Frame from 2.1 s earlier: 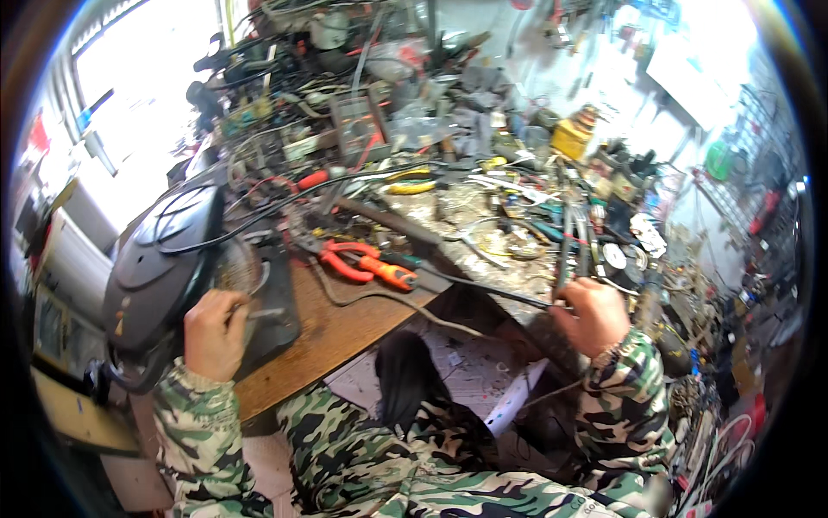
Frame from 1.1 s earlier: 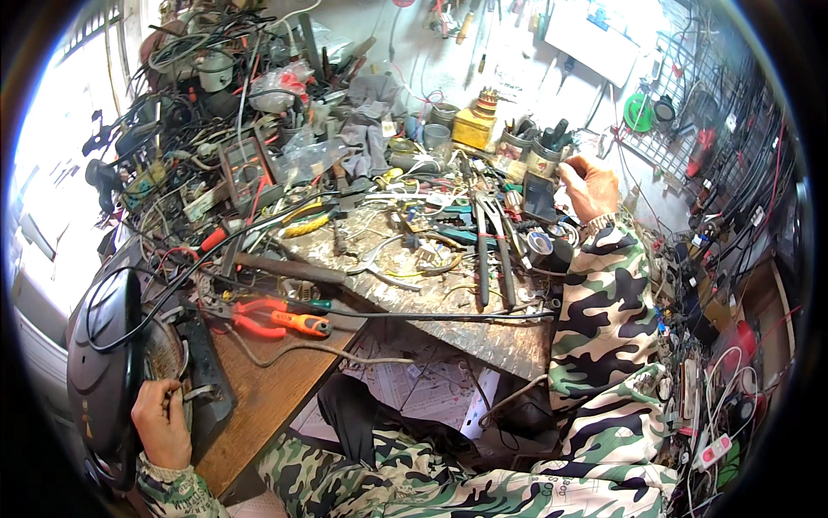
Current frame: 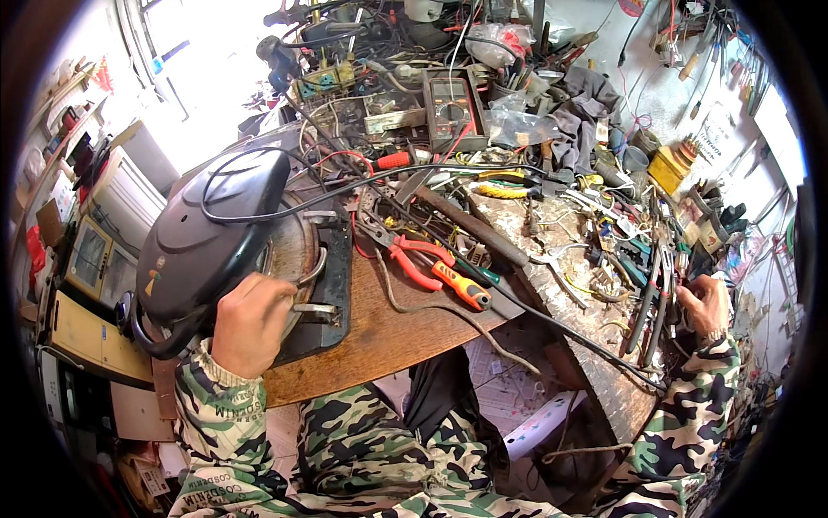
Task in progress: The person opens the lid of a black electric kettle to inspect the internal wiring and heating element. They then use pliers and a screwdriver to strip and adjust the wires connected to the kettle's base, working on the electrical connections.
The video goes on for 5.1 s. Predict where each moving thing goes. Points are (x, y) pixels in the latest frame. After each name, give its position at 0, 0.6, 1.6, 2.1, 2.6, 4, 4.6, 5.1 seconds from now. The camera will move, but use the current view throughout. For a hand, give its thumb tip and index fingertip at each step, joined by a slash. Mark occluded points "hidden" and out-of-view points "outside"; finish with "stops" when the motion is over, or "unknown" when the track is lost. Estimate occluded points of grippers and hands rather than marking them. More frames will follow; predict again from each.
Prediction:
grey-handled wire stripper: hidden hidden hidden hidden hidden (398, 177) (349, 128) (372, 223)
dark-handled hammer: (466, 223) (466, 223) (466, 223) (466, 223) (450, 205) (628, 215) stops
long black-handled cutters: (653, 298) (653, 269) (659, 250) (625, 213) (676, 288) stops
black power cord: (330, 194) (330, 194) (330, 194) (330, 194) (330, 194) (330, 194) (354, 150) (290, 205)
left hand: (281, 303)/(285, 293) (283, 304)/(287, 292) (279, 306)/(282, 296) (291, 305)/(293, 294) (293, 307)/(294, 296) (300, 309)/(300, 298) (296, 307)/(297, 295) (297, 301)/(295, 291)
right hand: (680, 289)/(690, 293) (647, 287)/(674, 281) (648, 287)/(669, 274) (626, 202)/(643, 184) (479, 238)/(494, 224) (417, 182)/(430, 168) (382, 94)/(384, 84) (426, 209)/(423, 187)

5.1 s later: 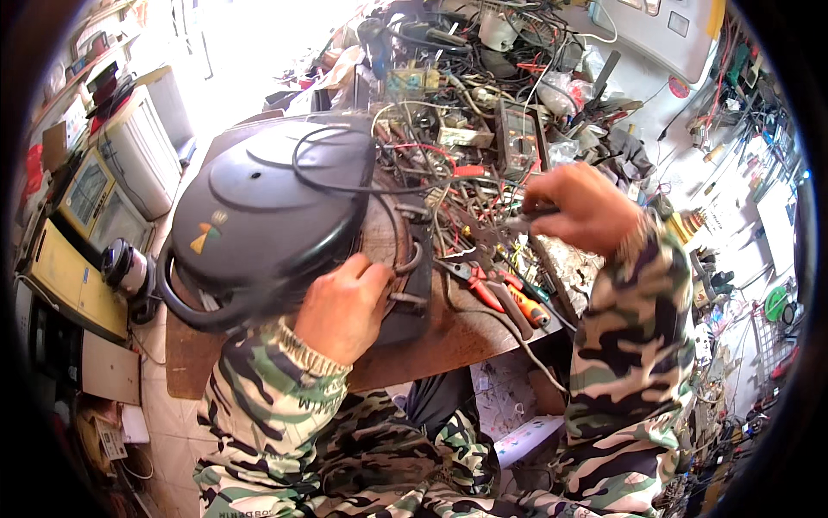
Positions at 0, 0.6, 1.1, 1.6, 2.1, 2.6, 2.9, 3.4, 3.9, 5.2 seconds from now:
grey-handled wire stripper: (495, 233) (471, 292) (475, 291) (484, 292) (470, 192) (493, 201) (505, 237) (505, 237) (505, 237) (512, 226)
grey-brown cable: (498, 319) (498, 319) (498, 319) (540, 307) (528, 122) (565, 77) (558, 144) (462, 200) (653, 351) (644, 467)
black power cord: (395, 192) (428, 173) stops
left hand: (388, 290)/(389, 279) (349, 252)/(352, 249) (374, 274)/(380, 267) (382, 282)/(387, 271) (395, 286)/(397, 274) (387, 287)/(389, 275) (393, 286)/(394, 276) (397, 286)/(396, 275) (393, 286)/(393, 277) (386, 285)/(386, 274)
right hand: (541, 233)/(539, 214) (493, 303)/(509, 298) (546, 425)/(571, 406) (543, 311)/(553, 321) (606, 127)/(608, 143) (666, 109)/(653, 123) (615, 192)/(610, 191) (502, 235)/(498, 222) (756, 201)/(747, 174) (518, 252)/(542, 251)

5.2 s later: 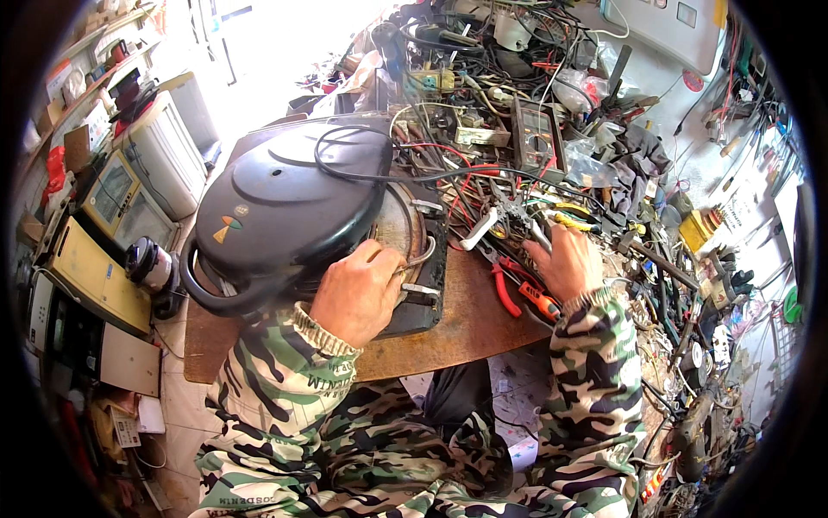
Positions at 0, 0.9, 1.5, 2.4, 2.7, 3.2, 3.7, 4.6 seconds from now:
grey-handled wire stripper: (510, 216) (548, 231) (525, 279) (483, 301) (465, 299) (459, 296) (457, 297) (456, 287)
left hand: (392, 277)/(391, 266) (397, 276)/(396, 265) (401, 258)/(391, 249) (396, 262)/(388, 255) stops
right hand: (525, 246)/(549, 245) (585, 268)/(598, 264) (532, 313)/(530, 298) (489, 336)/(512, 297) (472, 336)/(497, 302) (472, 332)/(491, 300) (466, 336)/(484, 310) (466, 330)/(490, 301)

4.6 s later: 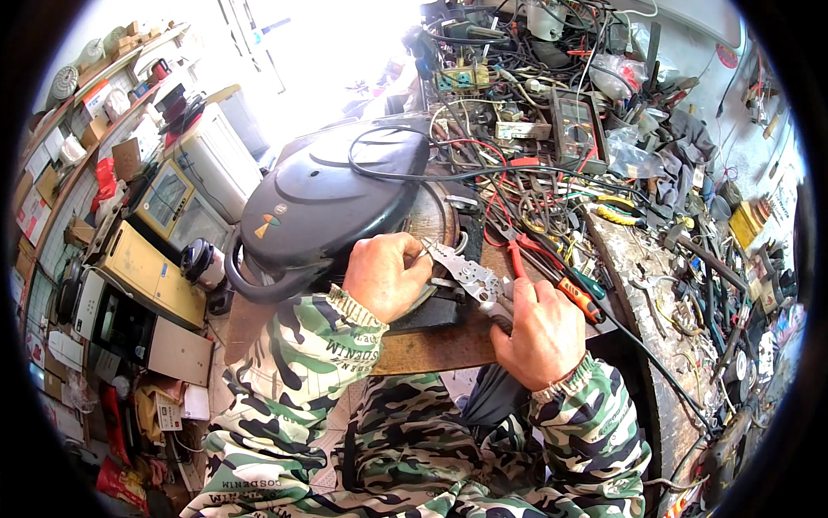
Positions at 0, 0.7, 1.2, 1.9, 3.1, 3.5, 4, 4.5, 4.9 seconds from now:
grey-handled wire stripper: (480, 281) (481, 282) (477, 283) (482, 285) (550, 221) stops
thin sleeved appliance wire: (423, 251) (423, 252) (420, 252) (426, 251) (419, 253) (404, 263) stops
left hand: (424, 258)/(416, 253) (425, 259)/(415, 252) (424, 258)/(414, 255) (428, 258)/(419, 256) (417, 252)/(414, 248) (390, 249)/(400, 242) (390, 268)/(391, 263) stops
right hand: (496, 327)/(521, 297) (496, 328)/(522, 299) (498, 329)/(519, 297) (500, 329)/(517, 300) (431, 264)/(436, 247) (432, 268)/(431, 258) (430, 271)/(424, 261) (422, 267)/(420, 261) (420, 264)/(421, 260)

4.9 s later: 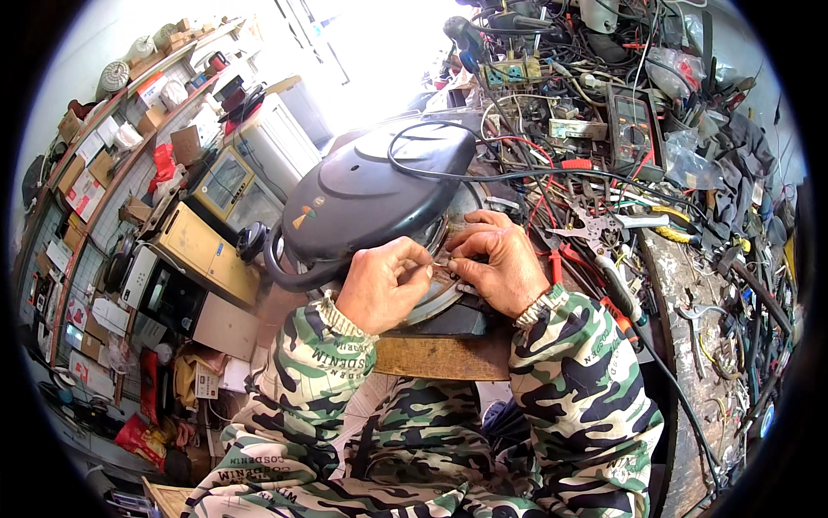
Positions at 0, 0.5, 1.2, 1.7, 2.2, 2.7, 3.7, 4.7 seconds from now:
thin sleeved appliance wire: (439, 264) (440, 264) (443, 266) (445, 265) (445, 265) (448, 261) (457, 262) (461, 266)
left hand: (426, 269)/(424, 268) (430, 271)/(429, 266) (435, 271)/(437, 262) (437, 267)/(437, 261) (438, 267)/(437, 272) (435, 273)/(437, 256) (446, 265)/(451, 274) (455, 267)/(457, 269)

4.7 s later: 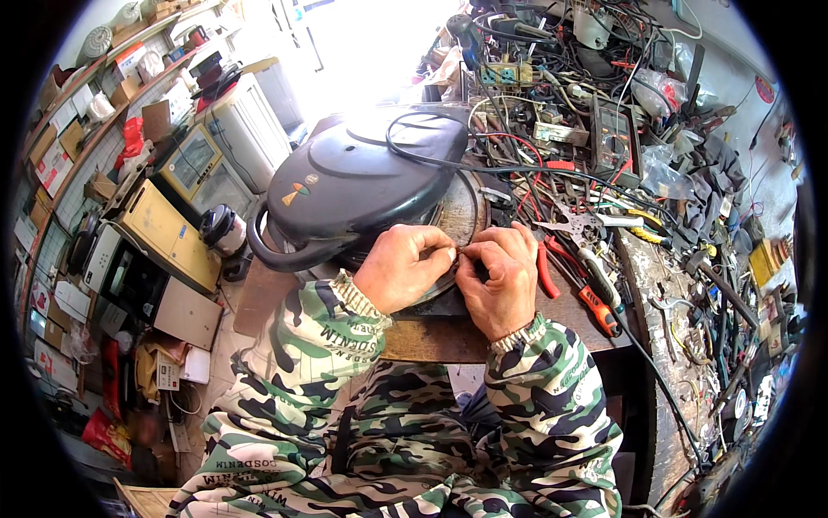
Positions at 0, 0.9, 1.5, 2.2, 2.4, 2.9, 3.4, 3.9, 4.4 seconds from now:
thin sleeved appliance wire: (458, 251) (463, 249) (467, 247) stops
left hand: (452, 251)/(452, 254) (454, 256)/(454, 252) (461, 256)/(462, 244) stops
right hand: (465, 259)/(469, 254) (467, 258)/(471, 256) (476, 254)/(478, 248) (490, 253)/(492, 235) (496, 259)/(479, 241) (494, 262)/(475, 244) (482, 245)/(484, 254) (493, 266)/(475, 244) (484, 255)/(484, 244)

